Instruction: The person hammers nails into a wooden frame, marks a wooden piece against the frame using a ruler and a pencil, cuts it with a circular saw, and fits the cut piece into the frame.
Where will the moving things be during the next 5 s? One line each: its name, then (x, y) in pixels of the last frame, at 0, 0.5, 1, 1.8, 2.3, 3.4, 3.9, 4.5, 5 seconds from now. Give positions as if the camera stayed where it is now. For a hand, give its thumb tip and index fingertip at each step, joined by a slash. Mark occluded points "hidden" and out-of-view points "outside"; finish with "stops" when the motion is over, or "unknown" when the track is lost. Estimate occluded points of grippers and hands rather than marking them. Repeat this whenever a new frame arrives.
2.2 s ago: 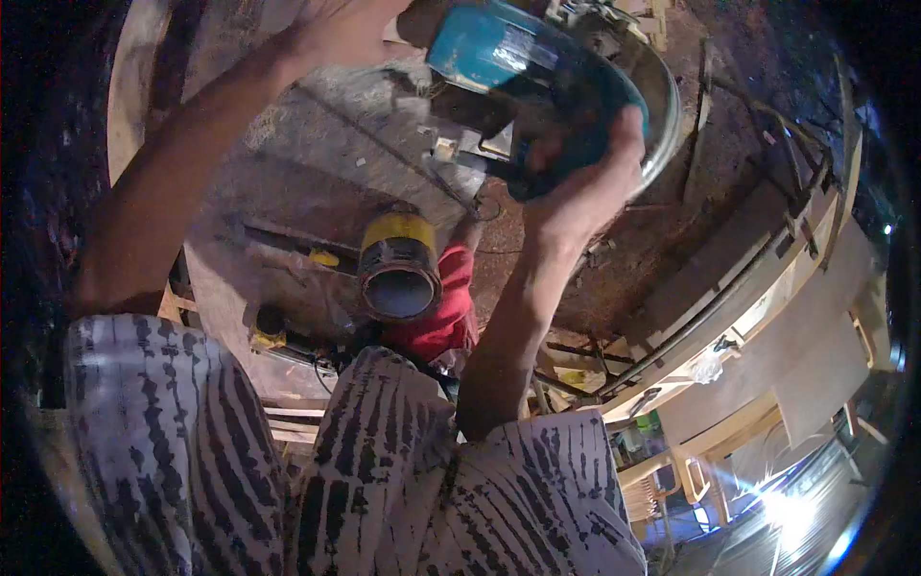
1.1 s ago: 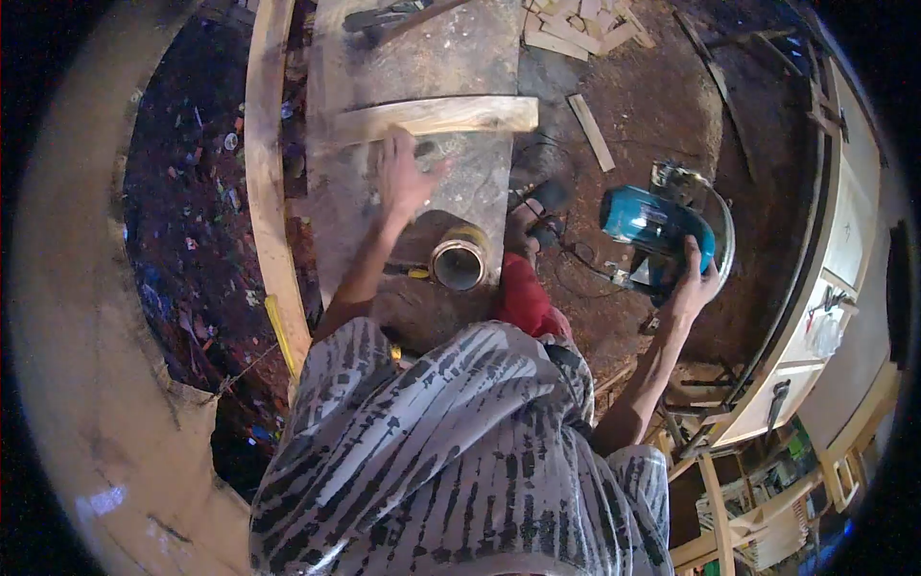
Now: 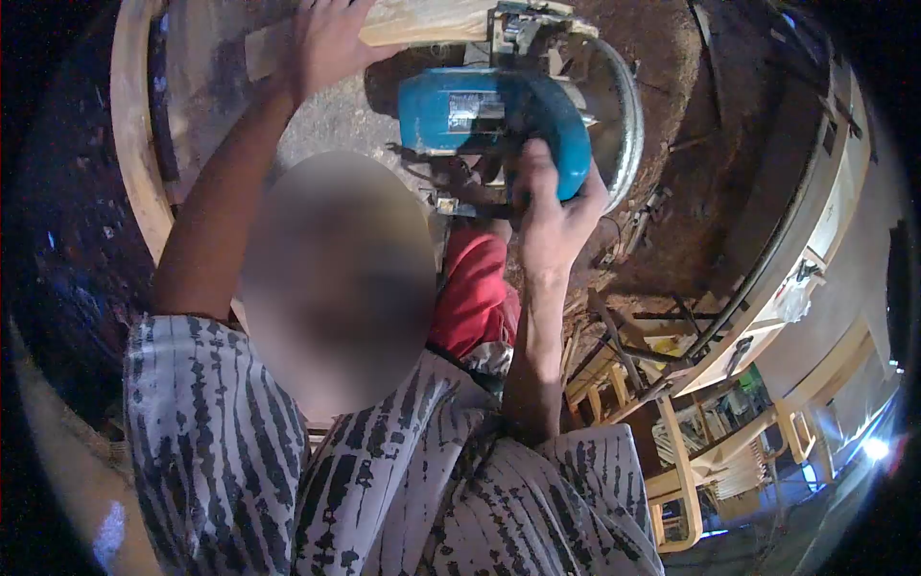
teal circular saw: (511, 118) (499, 105) (492, 95) (486, 90) (487, 83) (481, 80) (478, 77) (485, 79) (474, 76)
short pale wooden plank: (396, 24) (381, 33) (372, 30) (372, 33) (372, 29) (373, 34) stops
left hand: (391, 46)/outside (357, 34)/outside (350, 34)/outside (350, 33)/outside (350, 34)/outside (346, 38)/outside stops
right hand: (535, 146)/(534, 146) (569, 116)/(530, 120) (569, 112)/(531, 114) (558, 103)/(525, 110) (563, 95)/(533, 96) (562, 92)/(524, 103) (557, 87)/(520, 94) (569, 98)/(535, 104) (556, 84)/(520, 95)

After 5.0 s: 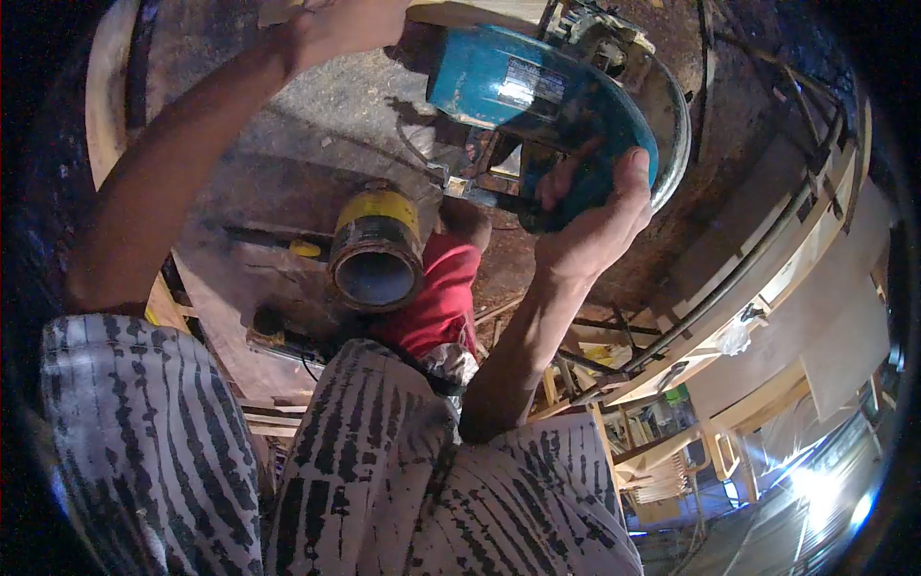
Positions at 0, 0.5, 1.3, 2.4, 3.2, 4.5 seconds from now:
teal circular saw: (554, 101) (556, 97) (552, 98) (545, 105) (556, 98) (560, 75)
left hand: (395, 8)/outside (395, 14)/outside (416, 31)/outside (402, 38)/outside (398, 17)/outside (421, 27)/outside
right hand: (641, 149)/(590, 136) (642, 149)/(594, 133) (645, 153)/(592, 135) (637, 152)/(584, 139) (647, 140)/(591, 133) (660, 111)/(598, 96)

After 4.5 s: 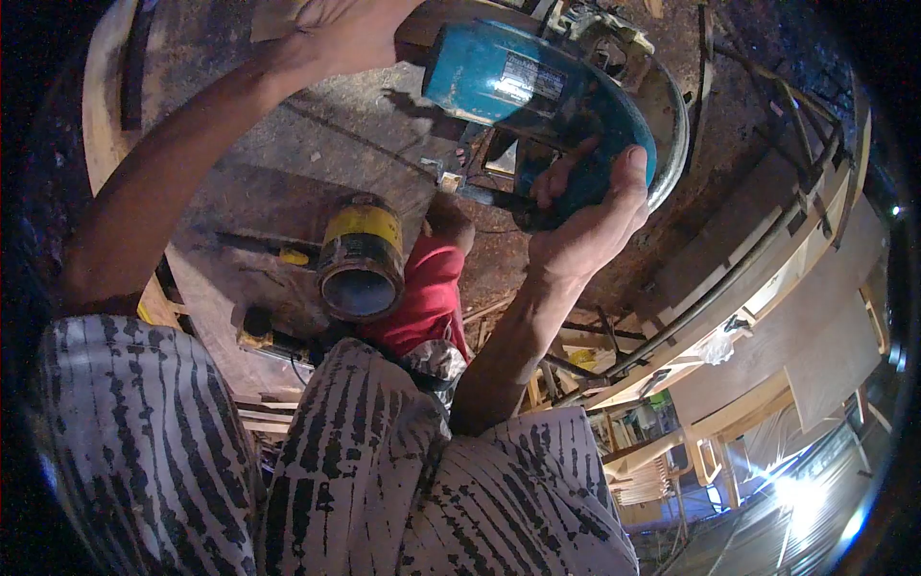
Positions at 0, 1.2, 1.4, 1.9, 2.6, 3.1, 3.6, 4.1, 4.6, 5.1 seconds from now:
teal circular saw: (551, 101) (598, 30) (593, 63) outside (297, 26) (306, 57) (306, 57) hidden hidden hidden
short pale wooden plank: (417, 26) (377, 11) (368, 10) (263, 86) (101, 358) (181, 370) (748, 409) (686, 383) (690, 353) (724, 384)
left hand: (420, 46)/outside (421, 44)/outside (408, 44)/outside (272, 129)/(224, 74) (190, 383)/(149, 396) (244, 451)/(226, 373) (686, 463)/(718, 390) (731, 359)/(731, 340) (724, 315)/(726, 305) (752, 364)/(760, 360)
right hand: (641, 149)/(585, 128) (686, 52)/(640, 58) (644, 78)/(642, 85) (585, 49)/outside (226, 131)/(229, 102) (245, 379)/(204, 341) (623, 432)/(677, 378) (644, 414)/(652, 404) (666, 393)/(672, 391) (705, 398)/(715, 386)

